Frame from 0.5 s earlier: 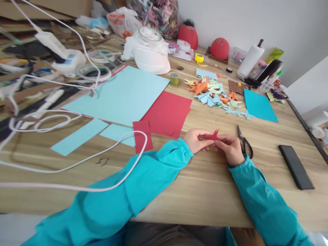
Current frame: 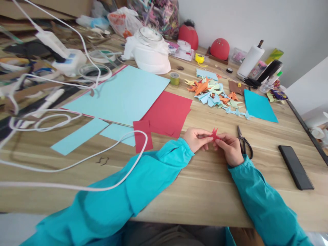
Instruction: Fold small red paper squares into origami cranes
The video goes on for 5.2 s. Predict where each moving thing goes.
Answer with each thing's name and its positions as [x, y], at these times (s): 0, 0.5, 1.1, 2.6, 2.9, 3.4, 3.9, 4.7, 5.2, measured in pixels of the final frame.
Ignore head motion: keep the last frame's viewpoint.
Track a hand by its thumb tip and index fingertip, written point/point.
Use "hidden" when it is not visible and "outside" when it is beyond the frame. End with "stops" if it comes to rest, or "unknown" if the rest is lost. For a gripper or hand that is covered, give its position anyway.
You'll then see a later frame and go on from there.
left hand: [215, 139]/[215, 135] [217, 139]/[216, 134] [218, 140]/[217, 136] [214, 137]/[212, 136] [210, 137]/[212, 135] stops
right hand: [216, 140]/[215, 139] [216, 141]/[217, 137] [218, 140]/[219, 139] [218, 139]/[221, 138] stops

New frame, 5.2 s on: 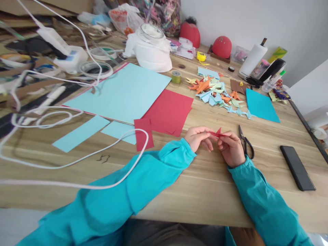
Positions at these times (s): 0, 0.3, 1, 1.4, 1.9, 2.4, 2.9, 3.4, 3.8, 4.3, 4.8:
left hand: [212, 134]/[215, 133] [211, 134]/[215, 133] [214, 133]/[210, 134] [213, 133]/[210, 133] [209, 131]/[209, 133] [218, 138]/[217, 136] [216, 140]/[217, 138] [215, 139]/[218, 136] [212, 138]/[217, 136] [204, 129]/[209, 129] [220, 136]/[217, 141]
right hand: [220, 138]/[222, 137] [221, 137]/[223, 136] [221, 138]/[223, 136] [221, 138]/[223, 136] [222, 137]/[223, 136] [219, 140]/[221, 138] [217, 141]/[218, 140] [219, 140]/[221, 139] [219, 141]/[221, 140] [221, 138]/[223, 137] [217, 143]/[217, 142]

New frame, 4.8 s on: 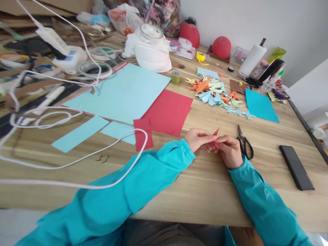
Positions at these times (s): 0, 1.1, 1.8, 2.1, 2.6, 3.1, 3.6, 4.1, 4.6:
left hand: [219, 136]/[217, 141] [217, 145]/[215, 145] [218, 146]/[213, 148] [217, 146]/[212, 149] [217, 144]/[211, 146] [217, 145]/[212, 147] [219, 146]/[217, 144] [217, 137]/[213, 143] [216, 138]/[211, 145]
right hand: [216, 143]/[217, 142] [215, 144]/[215, 146] [216, 143]/[214, 151] [214, 142]/[211, 149] [217, 139]/[213, 147] [214, 140]/[211, 149] [216, 138]/[214, 147] [215, 138]/[212, 147] [214, 141]/[211, 146]

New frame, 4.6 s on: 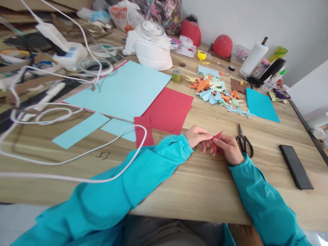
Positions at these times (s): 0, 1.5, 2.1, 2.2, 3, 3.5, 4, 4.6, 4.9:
left hand: [216, 137]/[212, 143] [217, 132]/[214, 139] [217, 133]/[215, 138] [217, 132]/[214, 138] [212, 126]/[211, 136] [214, 129]/[211, 134] [211, 128]/[211, 135] [218, 135]/[213, 137] [214, 135]/[213, 137]

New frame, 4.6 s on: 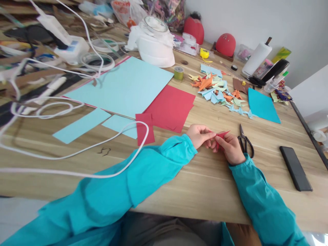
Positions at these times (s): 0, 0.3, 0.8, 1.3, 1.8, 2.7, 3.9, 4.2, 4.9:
left hand: [219, 134]/[214, 137] [216, 135]/[214, 137] [217, 131]/[214, 138] [212, 126]/[212, 133] [212, 126]/[211, 133] [218, 133]/[213, 136] [216, 132]/[210, 135] [212, 129]/[211, 134] [214, 124]/[210, 131]

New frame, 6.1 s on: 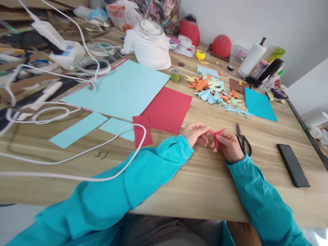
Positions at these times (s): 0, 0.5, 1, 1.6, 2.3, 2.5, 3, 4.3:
red origami crane: [216, 135] [215, 136] [215, 135] [215, 135] [215, 135] [215, 135] [215, 135] [208, 136]
left hand: [211, 125]/[207, 131] [211, 125]/[207, 132] [209, 124]/[206, 133] [211, 126]/[207, 132] [212, 126]/[207, 132] [210, 125]/[207, 132] [208, 125]/[206, 131] [213, 139]/[208, 141]

